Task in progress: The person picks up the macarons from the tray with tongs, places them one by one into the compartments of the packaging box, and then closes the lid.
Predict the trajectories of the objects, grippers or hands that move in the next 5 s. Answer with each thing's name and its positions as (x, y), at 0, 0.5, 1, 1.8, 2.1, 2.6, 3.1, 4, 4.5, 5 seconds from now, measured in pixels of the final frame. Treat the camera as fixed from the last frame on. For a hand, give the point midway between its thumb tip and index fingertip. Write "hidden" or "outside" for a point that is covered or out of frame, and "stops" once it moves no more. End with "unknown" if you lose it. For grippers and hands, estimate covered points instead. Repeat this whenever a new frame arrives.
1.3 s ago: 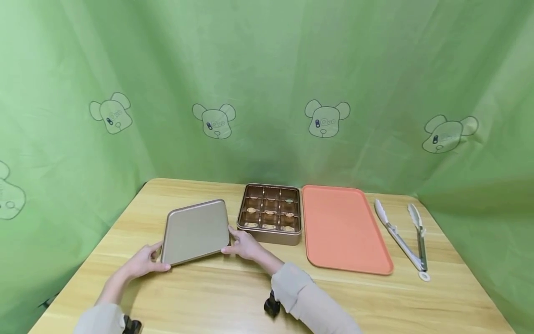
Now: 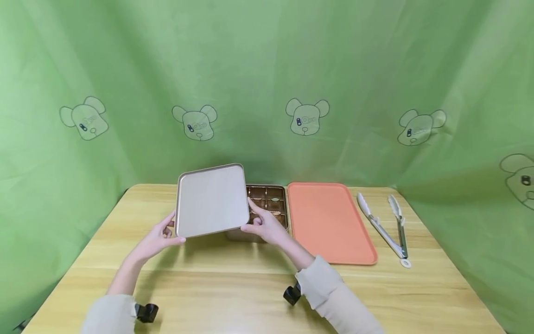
square metal tin lid: (213, 200) (233, 189) (246, 182) (251, 178) (250, 176) (252, 177) (254, 179) (257, 196) (255, 203) (258, 209)
left hand: (196, 222) (216, 208) (230, 202) (233, 196) (232, 194) (227, 196) (238, 195) (233, 198) (233, 204) (238, 217)
right hand: (258, 211) (280, 205) (294, 199) (298, 192) (296, 192) (299, 189) (303, 187) unknown

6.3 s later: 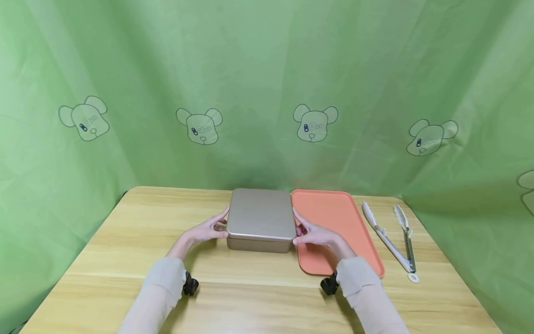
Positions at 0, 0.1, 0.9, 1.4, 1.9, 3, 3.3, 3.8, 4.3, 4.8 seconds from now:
right hand: (306, 223) (306, 222) (305, 223) (306, 222) (305, 221) (305, 221) (304, 221) (301, 209) (296, 211) (297, 211)

